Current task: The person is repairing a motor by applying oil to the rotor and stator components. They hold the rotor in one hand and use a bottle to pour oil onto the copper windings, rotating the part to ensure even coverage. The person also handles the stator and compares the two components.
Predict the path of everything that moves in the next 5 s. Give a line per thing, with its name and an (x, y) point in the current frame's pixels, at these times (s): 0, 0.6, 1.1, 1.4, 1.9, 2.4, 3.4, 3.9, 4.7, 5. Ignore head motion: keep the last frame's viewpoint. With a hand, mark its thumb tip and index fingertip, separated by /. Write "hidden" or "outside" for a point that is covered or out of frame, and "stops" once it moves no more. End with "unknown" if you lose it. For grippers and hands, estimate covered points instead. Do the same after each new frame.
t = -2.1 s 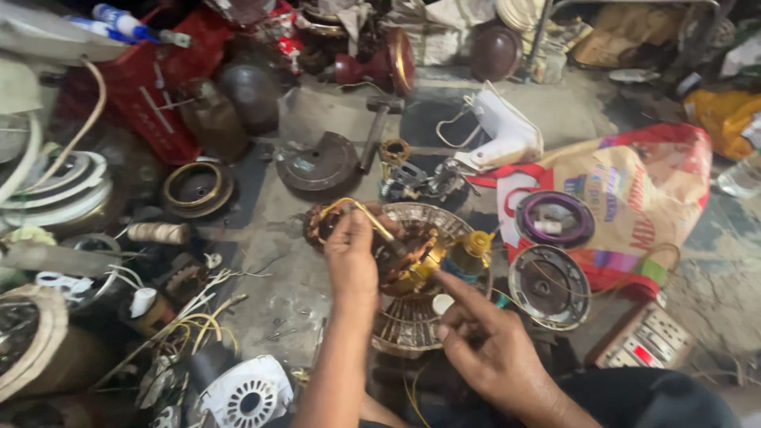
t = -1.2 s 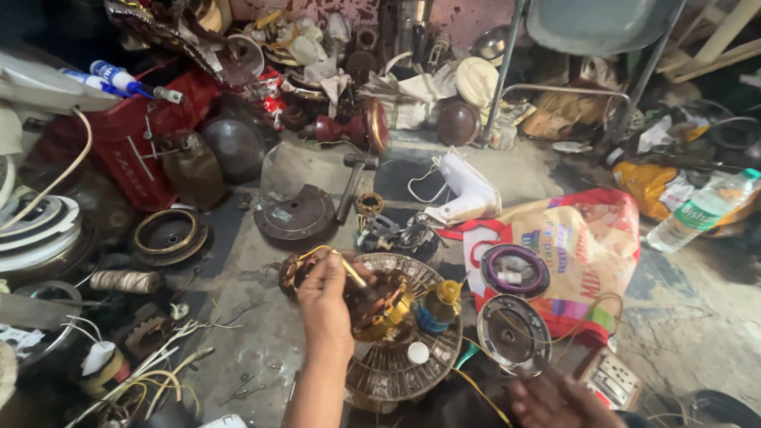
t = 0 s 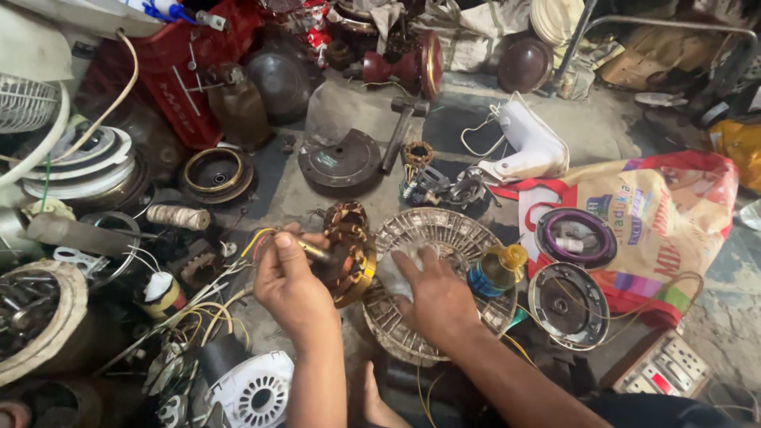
copper-wound motor stator with shaft: (345, 265) (406, 278) (414, 284) (427, 269) (449, 279) (456, 284) (454, 283) (456, 279) (458, 282) (461, 284)
oil bottle with blue label: (495, 272) (495, 272) (495, 272) (529, 257) (528, 242) (518, 245) (513, 248) (512, 245) (514, 235) (515, 237)
small clear plastic bag: (398, 271) (457, 404) (432, 387) stops
left hand: (283, 235)/(301, 229) (387, 235)/(395, 232) (388, 241)/(394, 241) (371, 224)/(392, 221) (430, 239)/(430, 230) (438, 245)/(443, 234) stops
right hand: (404, 303)/(398, 257) outside/(448, 414) (501, 310)/(541, 257) (502, 273)/(526, 237) (544, 270)/(531, 207) (545, 267)/(521, 215) (549, 266)/(518, 221) (542, 252)/(518, 213) (544, 240)/(517, 207) (548, 246)/(518, 209)

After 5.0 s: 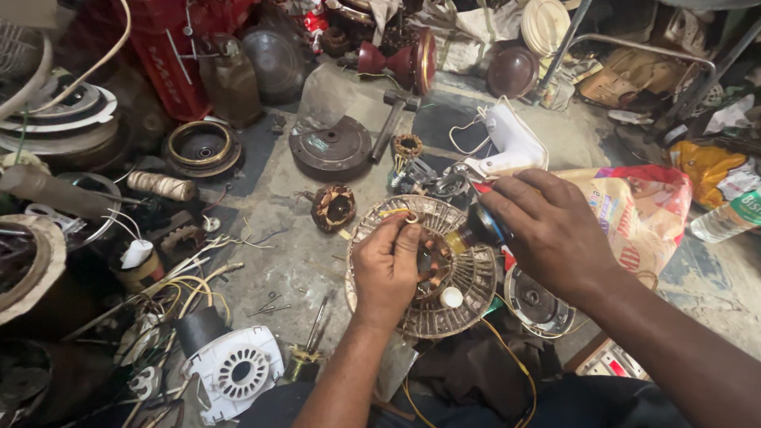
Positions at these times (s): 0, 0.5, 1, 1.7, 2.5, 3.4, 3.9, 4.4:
oil bottle with blue label: (482, 225) (483, 225) (483, 215) (478, 206) (488, 222) (485, 223) (485, 220) (480, 210)
left hand: (414, 223)/(417, 218) (417, 224)/(420, 218) (422, 229)/(427, 224) (423, 230)/(430, 231) (421, 220)/(422, 222) (418, 221)/(423, 226) (420, 222)/(426, 226) (424, 227)/(432, 227)
right hand: (510, 233)/(487, 196) (512, 226)/(487, 195) (510, 219)/(485, 187) (506, 206)/(482, 175) (513, 248)/(496, 191) (514, 226)/(489, 192) (512, 218)/(489, 188) (506, 208)/(484, 179)

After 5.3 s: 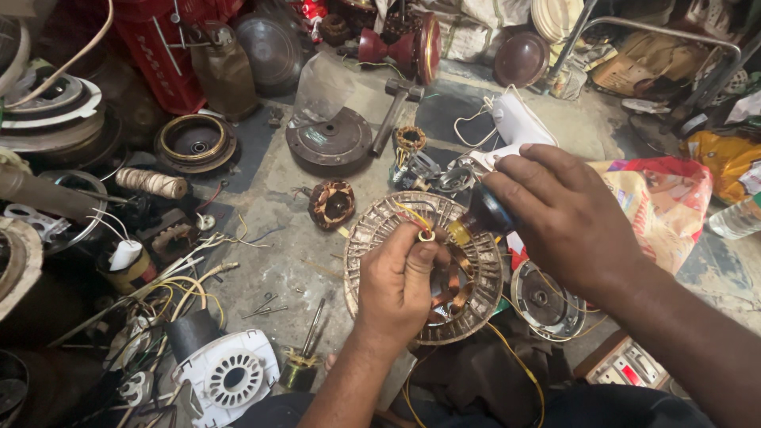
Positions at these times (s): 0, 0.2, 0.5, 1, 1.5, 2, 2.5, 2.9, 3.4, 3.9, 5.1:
copper-wound motor stator with shaft: (446, 283) (444, 287) (429, 268) (429, 277) (432, 280) (431, 281) (431, 280) (436, 286) (439, 287) (411, 283) (407, 276)
oil bottle with blue label: (487, 210) (489, 218) (518, 231) (495, 225) (490, 224) (487, 221) (487, 219) (486, 215) (487, 212) (503, 254) (471, 238)
left hand: (434, 237)/(440, 243) (440, 242)/(443, 252) (414, 227)/(426, 234) (402, 224)/(415, 215) (405, 224)/(420, 219) (405, 225)/(421, 219) (404, 224)/(419, 218) (407, 225)/(425, 223) (407, 229)/(425, 225) (401, 231)/(409, 225) (322, 215)/(367, 242)
right hand: (522, 215)/(492, 177) (514, 241)/(499, 184) (515, 259)/(523, 202) (516, 249)/(501, 187) (519, 225)/(489, 186) (519, 222)/(487, 185) (517, 217)/(488, 182) (516, 213)/(486, 180) (517, 209)/(487, 174) (479, 280)/(513, 236) (508, 252)/(475, 202)

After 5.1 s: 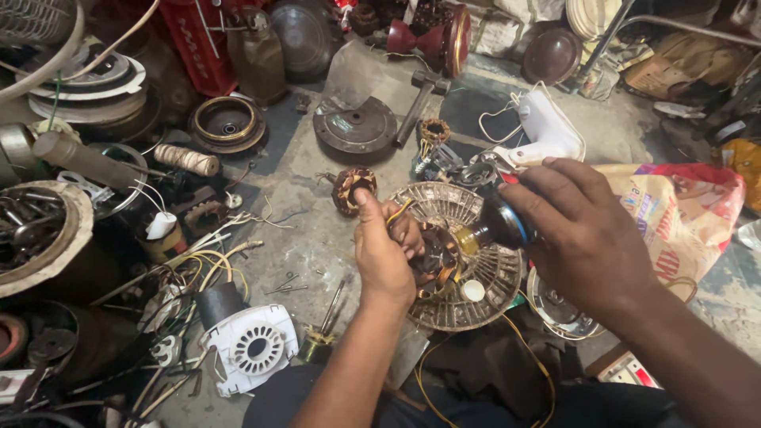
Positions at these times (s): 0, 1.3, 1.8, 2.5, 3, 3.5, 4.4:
oil bottle with blue label: (499, 226) (496, 220) (496, 216) (500, 213) (502, 206) (506, 226) (503, 225)
left hand: (355, 195)/(396, 225) (350, 197)/(392, 232) (351, 196)/(398, 223) (374, 201)/(412, 247) (384, 202)/(420, 251) (374, 197)/(420, 238) (368, 198)/(422, 224)
right hand: (536, 242)/(507, 190) (529, 222)/(500, 188) (527, 214)/(501, 183) (530, 210)/(503, 178) (529, 216)/(507, 171) (531, 254)/(515, 188) (538, 230)/(511, 189)

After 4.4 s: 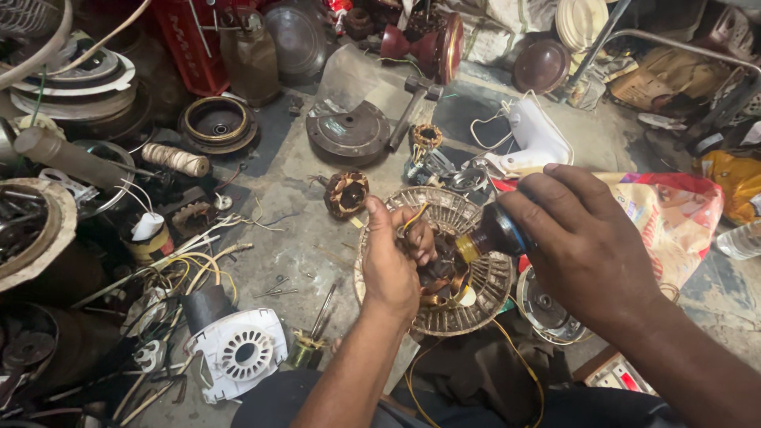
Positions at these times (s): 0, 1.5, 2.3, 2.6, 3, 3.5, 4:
left hand: (364, 203)/(417, 230) (379, 206)/(420, 252) (380, 206)/(414, 255) (374, 206)/(411, 248) (369, 206)/(407, 247) (367, 205)/(406, 246) (369, 206)/(414, 245)
right hand: (532, 237)/(507, 197) (531, 233)/(509, 191) (528, 250)/(507, 198) (523, 247)/(502, 207) (528, 247)/(500, 211) (531, 246)/(504, 208) (538, 237)/(513, 200)

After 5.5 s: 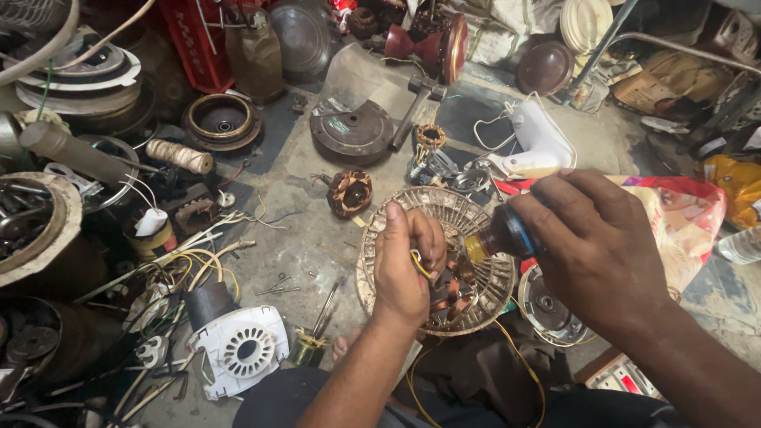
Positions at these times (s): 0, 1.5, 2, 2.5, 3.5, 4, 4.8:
copper-wound motor stator with shaft: (445, 287) (426, 276) (448, 299) (437, 306) (420, 243) (412, 245) (413, 252)
oil bottle with blue label: (505, 233) (507, 258) (519, 258) stops
left hand: (384, 207)/(422, 250) (351, 201)/(383, 240) (379, 208)/(407, 256) (391, 184)/(430, 196) (368, 224)/(421, 221) (351, 225)/(414, 220) (355, 224)/(421, 218)
right hand: (539, 237)/(516, 203) (483, 279)/(511, 245) (435, 365)/(486, 258) (464, 336)/(447, 281) (437, 302)/(467, 241) (562, 318)/(578, 297) (438, 331)/(452, 263)

